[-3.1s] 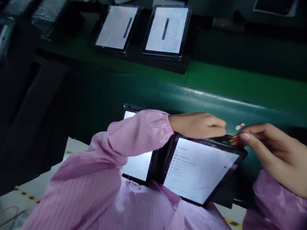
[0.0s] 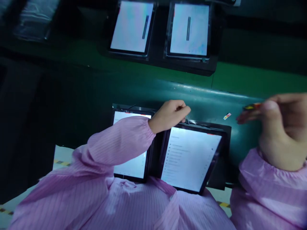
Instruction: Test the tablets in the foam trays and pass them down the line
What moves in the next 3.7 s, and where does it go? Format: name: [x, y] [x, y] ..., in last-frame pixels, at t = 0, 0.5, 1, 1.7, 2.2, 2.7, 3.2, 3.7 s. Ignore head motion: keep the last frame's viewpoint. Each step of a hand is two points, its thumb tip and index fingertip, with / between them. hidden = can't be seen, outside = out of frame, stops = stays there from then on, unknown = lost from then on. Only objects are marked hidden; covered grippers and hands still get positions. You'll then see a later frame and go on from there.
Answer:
black tablet with lit screen: [131, 150] [131, 150] [137, 128] [144, 101] [210, 61] stops
black tablet with lit screen: [189, 158] [189, 148] [194, 127] [202, 96] [267, 54] stops
black foam tray: [156, 155] [162, 147] [161, 131] [160, 99] [196, 83] [240, 63] stops
black tablet with lit screen: [132, 27] [136, 17] [138, 10] outside outside [118, 136] [126, 142] [126, 142]
black tablet with lit screen: [190, 29] [203, 22] [211, 17] [205, 4] [186, 100] [188, 148] [195, 135] [193, 153]
black foam tray: [160, 35] [169, 29] [174, 26] outside [83, 89] [153, 144] [156, 150] [156, 150]
small orange test card: [251, 107] hidden hidden hidden hidden [286, 143] [227, 149] [229, 179]
right hand: [258, 112]/[260, 114] [178, 195]/[181, 194] unknown

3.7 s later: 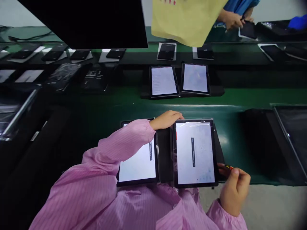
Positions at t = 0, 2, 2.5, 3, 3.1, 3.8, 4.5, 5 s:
black tablet with lit screen: [194, 153] hidden [126, 157] [126, 157] [126, 157] [126, 157] [123, 148] [125, 149]
black foam tray: [166, 155] hidden [139, 163] stops
small orange test card: [229, 167] hidden [239, 169] [188, 176] [177, 177] [180, 167] [151, 138] [128, 115]

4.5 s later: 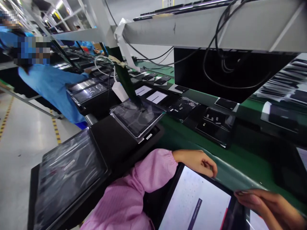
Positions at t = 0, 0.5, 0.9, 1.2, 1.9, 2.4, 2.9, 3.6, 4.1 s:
black tablet with lit screen: [198, 206] [199, 209] [202, 219] [197, 227] [196, 226] [198, 227] [198, 229] [197, 226] [196, 224]
small orange test card: outside [232, 181] [240, 188] [246, 194] [230, 189] [209, 179] [206, 179] hidden hidden
left hand: [212, 177]/[214, 179] [215, 180]/[218, 181] [219, 189]/[221, 189] [210, 180]/[216, 191] [217, 188]/[214, 191] [202, 170]/[200, 170] [201, 170]/[198, 173] [200, 168]/[196, 170] [199, 167]/[195, 170]

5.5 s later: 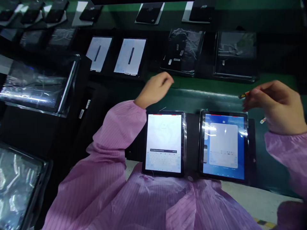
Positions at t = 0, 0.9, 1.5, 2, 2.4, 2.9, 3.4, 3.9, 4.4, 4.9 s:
black tablet with lit screen: [224, 146] [238, 142] [215, 141] [203, 140] [203, 139] [195, 138] [184, 136] [177, 135] [171, 134] [168, 130]
small orange test card: [245, 95] [259, 104] [246, 107] [235, 110] [226, 112] [199, 114] hidden hidden hidden [192, 95]
left hand: [172, 82]/[175, 85] [238, 110]/[252, 115] [236, 123]/[228, 114] [214, 116]/[209, 116] [218, 110]/[210, 114] [200, 106]/[191, 111] [186, 105]/[176, 110] [176, 104]/[166, 108] [167, 101]/[159, 106] [157, 97]/[154, 101]
right hand: [246, 91]/[254, 94] [272, 100]/[272, 101] unknown

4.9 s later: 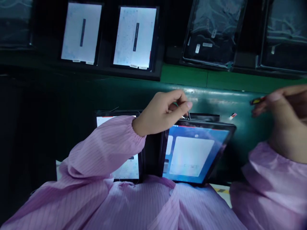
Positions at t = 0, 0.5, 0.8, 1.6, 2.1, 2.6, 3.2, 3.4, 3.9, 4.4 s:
black tablet with lit screen: [194, 153] [173, 145] stops
black tablet with lit screen: [82, 33] [82, 33] [82, 33] [82, 33] [82, 33] [82, 33] [82, 33] [82, 33] [121, 37] [125, 27]
black tablet with lit screen: [135, 37] [135, 37] [135, 37] [135, 37] [135, 37] [135, 37] [135, 37] [135, 37] [175, 47] [189, 35]
black foam tray: [108, 36] [108, 36] [108, 36] [108, 36] [108, 36] [108, 36] [108, 36] [108, 36] [148, 47] [156, 39]
small orange test card: [257, 101] [230, 122] [222, 129] stops
left hand: [196, 106]/[185, 113] [92, 115]/[102, 107] [106, 123]/[112, 113] [83, 133]/[87, 125] [89, 132]/[95, 122] [93, 130]/[100, 120] [93, 130]/[101, 123] [91, 117]/[101, 115] [127, 54]/[127, 58] [130, 45]/[129, 47]
right hand: [264, 101]/[264, 105] [198, 133]/[199, 118] [185, 155]/[179, 142] [170, 133]/[169, 121] [167, 132]/[163, 120] [165, 131]/[164, 120] [165, 129]/[163, 120] [165, 129]/[162, 119] [196, 150]/[195, 134] [190, 140]/[188, 125]

